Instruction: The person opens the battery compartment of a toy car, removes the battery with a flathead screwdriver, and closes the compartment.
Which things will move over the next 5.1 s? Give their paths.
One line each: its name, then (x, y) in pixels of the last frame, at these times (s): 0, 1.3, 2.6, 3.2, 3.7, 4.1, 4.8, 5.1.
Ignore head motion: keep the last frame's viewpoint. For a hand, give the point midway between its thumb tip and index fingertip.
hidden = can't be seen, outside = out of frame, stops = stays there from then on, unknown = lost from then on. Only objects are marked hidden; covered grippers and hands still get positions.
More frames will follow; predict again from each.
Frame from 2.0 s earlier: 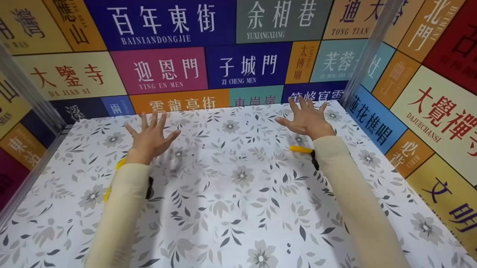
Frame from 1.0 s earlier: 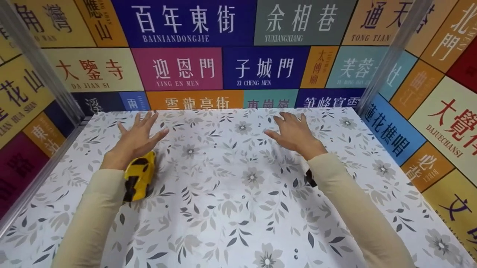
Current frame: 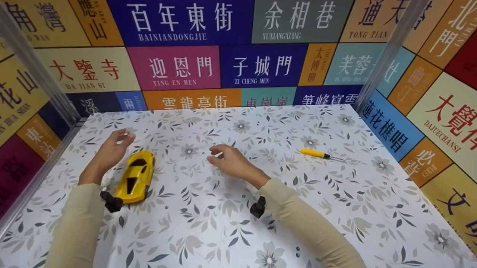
yellow toy car: (136, 177) (135, 177) (150, 180) (177, 169) (204, 150) (218, 140) (235, 135) (241, 132)
right hand: (213, 150) (162, 176) (172, 182) (206, 168) (232, 152) (244, 144) (266, 130) (271, 127)

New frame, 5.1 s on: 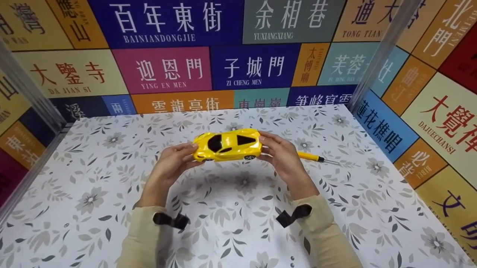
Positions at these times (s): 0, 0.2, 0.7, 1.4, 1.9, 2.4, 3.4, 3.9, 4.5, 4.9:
yellow toy car: (227, 145) (231, 144) (232, 145) (236, 143) (237, 140) (237, 138) (233, 143) (229, 148) (226, 155) (228, 155)
right hand: (264, 131) (268, 130) (269, 131) (273, 134) (274, 134) (273, 133) (271, 131) (266, 133) (252, 149) (249, 153)

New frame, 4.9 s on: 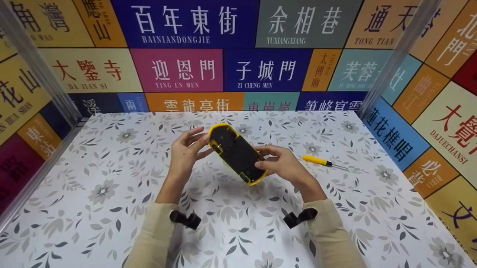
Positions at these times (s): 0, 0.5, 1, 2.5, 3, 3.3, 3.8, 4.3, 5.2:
yellow toy car: (238, 154) (243, 142) (241, 139) (244, 149) (249, 158) (249, 163) (249, 171) stops
left hand: (212, 129) (219, 128) (229, 133) (236, 145) (243, 152) (244, 157) (244, 165) stops
right hand: (258, 153) (262, 145) (259, 144) (261, 142) (260, 147) (259, 153) (259, 160) (259, 163) (263, 156)

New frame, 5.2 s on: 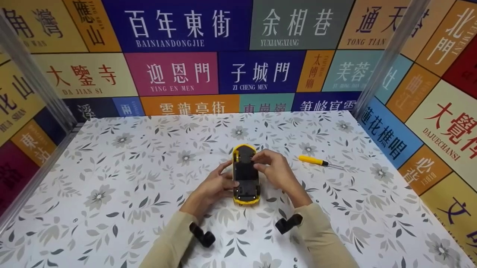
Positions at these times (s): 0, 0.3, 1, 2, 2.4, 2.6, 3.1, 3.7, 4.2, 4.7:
black battery cover: (247, 170) (256, 156) (285, 155) (288, 170) (284, 170) stops
yellow-handled screwdriver: (316, 161) (316, 161) (316, 161) (316, 161) (316, 161) (316, 161) (316, 161) (303, 160) (297, 157) (285, 151)
right hand: (259, 158) (270, 147) (298, 144) (301, 160) (306, 151) (307, 148) (310, 150) (308, 155) (300, 148) (288, 133)

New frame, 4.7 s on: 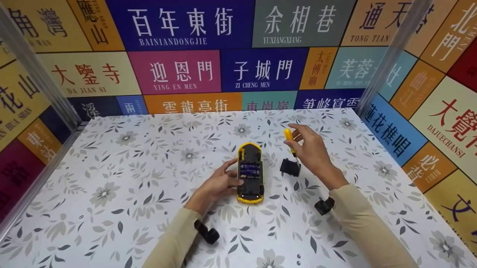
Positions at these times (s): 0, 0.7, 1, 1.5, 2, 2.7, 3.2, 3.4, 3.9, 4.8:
yellow-handled screwdriver: (291, 141) (281, 142) (279, 144) (280, 146) (279, 147) stops
right hand: (291, 130) (288, 128) (287, 131) (291, 133) (290, 133) (281, 139) (284, 139) stops

